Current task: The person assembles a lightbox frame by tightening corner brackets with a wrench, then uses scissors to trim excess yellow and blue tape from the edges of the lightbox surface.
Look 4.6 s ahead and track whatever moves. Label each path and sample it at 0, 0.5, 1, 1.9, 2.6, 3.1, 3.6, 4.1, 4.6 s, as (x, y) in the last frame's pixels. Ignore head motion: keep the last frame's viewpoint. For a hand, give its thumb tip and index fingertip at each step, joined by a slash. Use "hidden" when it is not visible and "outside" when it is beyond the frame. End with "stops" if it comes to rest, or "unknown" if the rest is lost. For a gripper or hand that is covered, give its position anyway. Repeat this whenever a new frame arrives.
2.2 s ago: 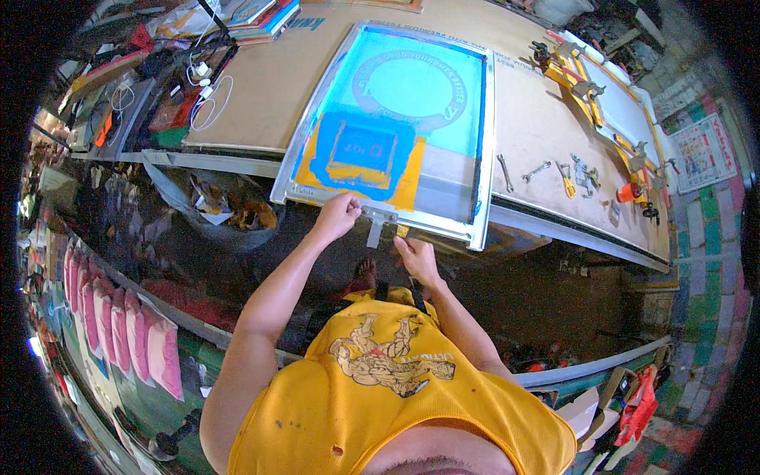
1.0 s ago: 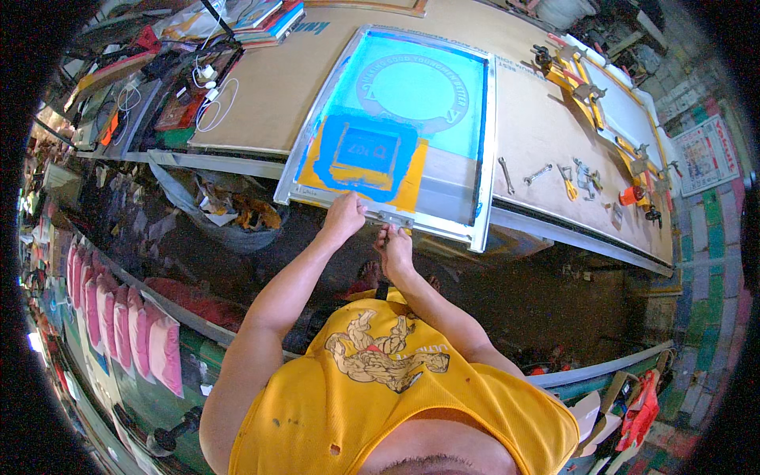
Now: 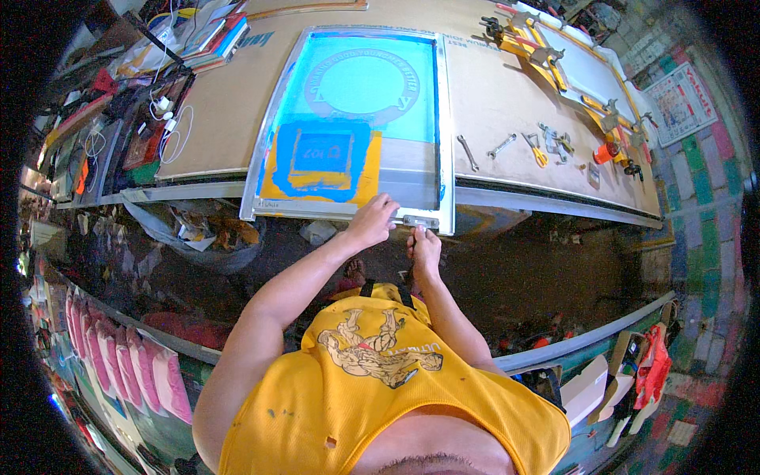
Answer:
screen printing frame with blue stencil and yellow tape: (354, 125) (354, 125) (354, 123) (359, 123) (361, 119) (355, 125) (338, 119) (411, 48) (432, 90)
metal clamp bracket: (418, 222) (419, 222) (413, 230) (448, 226) (535, 136) (535, 136) (535, 136) hidden hidden
left hand: (391, 226)/(396, 208) (391, 225)/(396, 207) (390, 225)/(398, 203) (390, 226)/(399, 202) (422, 215)/(423, 196) (336, 194)/(332, 192) (274, 201)/(259, 198) (339, 126)/(356, 140) (313, 136)/(336, 136)
right hand: (419, 224)/(410, 231) (420, 224)/(412, 233) (408, 231)/(403, 230) (437, 226)/(431, 223) (510, 179)/(499, 183) (431, 200)/(450, 198) (423, 209)/(427, 204) (395, 152)/(378, 166) (394, 185)/(385, 179)

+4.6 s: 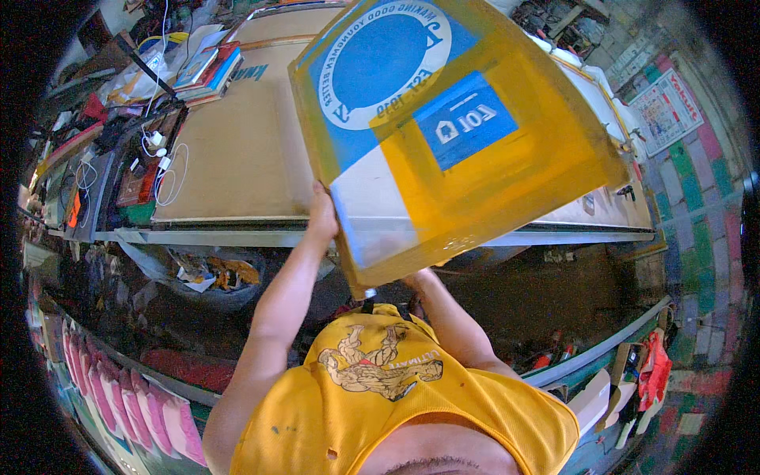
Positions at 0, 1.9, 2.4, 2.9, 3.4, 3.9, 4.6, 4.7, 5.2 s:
screen printing frame with blue stencil and yellow tape: (433, 131) (378, 180) stops
yellow-handled scissors: (539, 186) (539, 186) (520, 188) (488, 207) (401, 244) (383, 280) (396, 271) (394, 271) (392, 263)
left hand: (317, 181)/(340, 181) (471, 258)/(474, 243) (475, 235)/(475, 227) (449, 212)/(449, 214) (401, 232)/(402, 238) (390, 268)/(394, 272) (368, 286)/(374, 263) (366, 290)/(378, 263) (360, 277)/(367, 252)
right hand: (404, 234)/(393, 226) (523, 206)/(521, 202) (517, 197)/(525, 192) (488, 210)/(474, 209) (409, 250)/(405, 249) (381, 291)/(379, 278) (412, 251)/(396, 275) (408, 251)/(397, 276) (398, 250)/(392, 269)

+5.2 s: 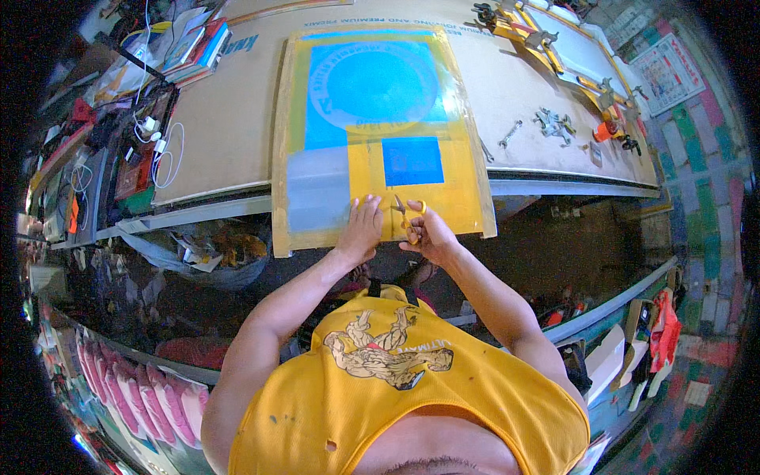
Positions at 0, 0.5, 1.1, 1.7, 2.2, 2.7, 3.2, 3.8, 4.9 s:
yellow-handled scissors: (406, 214) (397, 218) (395, 217) (392, 215) (383, 212) (372, 199) (390, 191) (433, 184) (447, 168)
left hand: (371, 235)/(376, 208) (377, 219)/(376, 214) (378, 224)/(378, 213) (383, 222)/(384, 212) (340, 206)/(335, 187) (322, 190)/(306, 174) (323, 191)/(307, 174) (333, 191)/(322, 173) (413, 191)/(410, 168)
right hand: (410, 202)/(405, 222) (400, 209)/(397, 226) (390, 214)/(391, 228) (386, 212)/(386, 217) (381, 207)/(373, 217) (369, 191)/(363, 197) (391, 181)/(384, 188) (432, 177)/(425, 184) (440, 171)/(438, 177)

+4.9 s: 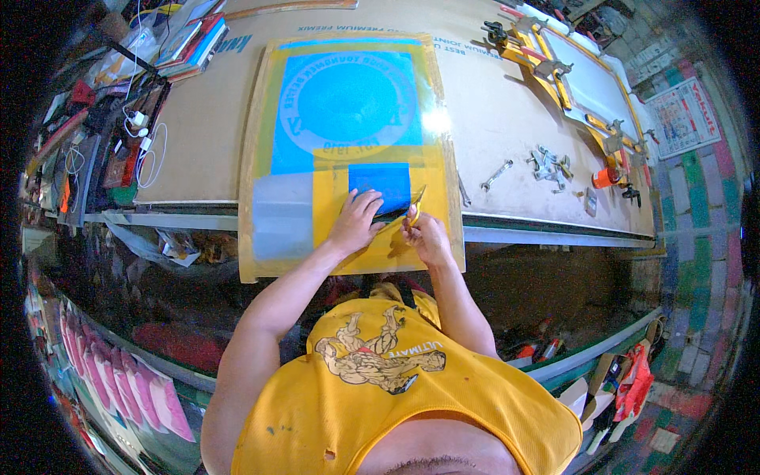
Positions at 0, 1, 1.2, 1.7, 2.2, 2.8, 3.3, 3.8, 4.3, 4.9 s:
screen printing frame with blue stencil and yellow tape: (350, 154) (349, 145) (346, 148) (338, 149) (334, 146) (341, 139) (341, 143) (341, 142) (341, 129) (374, 120)
yellow-handled scissors: (416, 209) (427, 175) (425, 191) (379, 226) (359, 233) (308, 254) (375, 255) (394, 232) (474, 190) (483, 188)
left hand: (381, 225)/(381, 201) (389, 218)/(390, 203) (394, 223)/(397, 211) (348, 220)/(360, 214) (346, 215)/(354, 213) (362, 196)/(363, 197) (264, 186)/(255, 183) (254, 177)/(258, 192) (265, 187)/(277, 195) (328, 172)/(340, 170)
right hand: (411, 209)/(408, 215) (428, 168)/(422, 177) (424, 192)/(423, 203) (397, 239)/(393, 227) (365, 242)/(368, 235) (309, 265)/(312, 255) (365, 261)/(366, 253) (382, 241)/(387, 229) (469, 191)/(466, 187) (480, 185)/(479, 178)

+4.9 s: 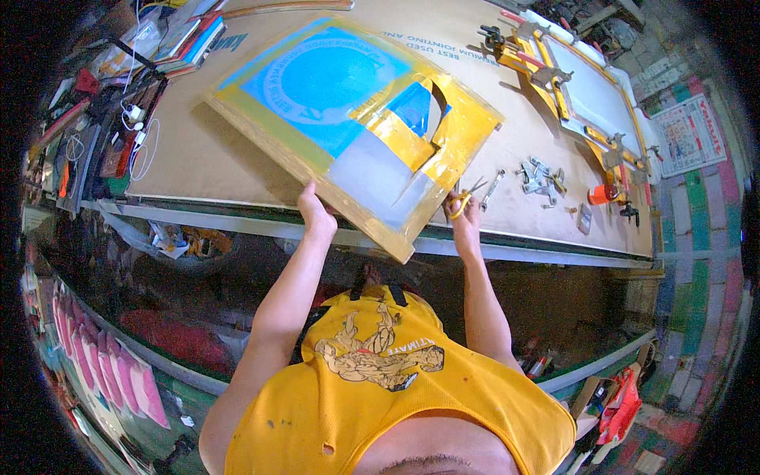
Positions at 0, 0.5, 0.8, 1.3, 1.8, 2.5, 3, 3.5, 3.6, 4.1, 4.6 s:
screen printing frame with blue stencil and yellow tape: (354, 125) (348, 131) (344, 139) (337, 144) (336, 143) (336, 139) (347, 143) (347, 142) (343, 143) (355, 151) (355, 151)
yellow-handled scissors: (464, 199) (486, 194) (453, 233) (456, 225) (447, 229) (434, 229) (397, 211) (419, 208) (424, 207) (445, 205) (485, 206)
left hand: (305, 176)/(319, 174) (312, 195)/(326, 188) (313, 211)/(325, 210) (338, 226)/(351, 232) (379, 224)/(389, 220) (411, 210)/(415, 211) (433, 188)/(436, 185) (444, 160)/(441, 161) (436, 154)/(433, 154) (364, 185)/(371, 166) (422, 231)/(427, 224)
right hand: (460, 196)/(462, 188) (475, 195)/(481, 188) (442, 237)/(450, 224) (448, 227)/(457, 211) (451, 237)/(456, 224) (441, 235)/(440, 223) (395, 228)/(393, 213) (342, 210)/(342, 195) (345, 213)/(344, 200) (442, 215)/(450, 217) (486, 212)/(488, 211)

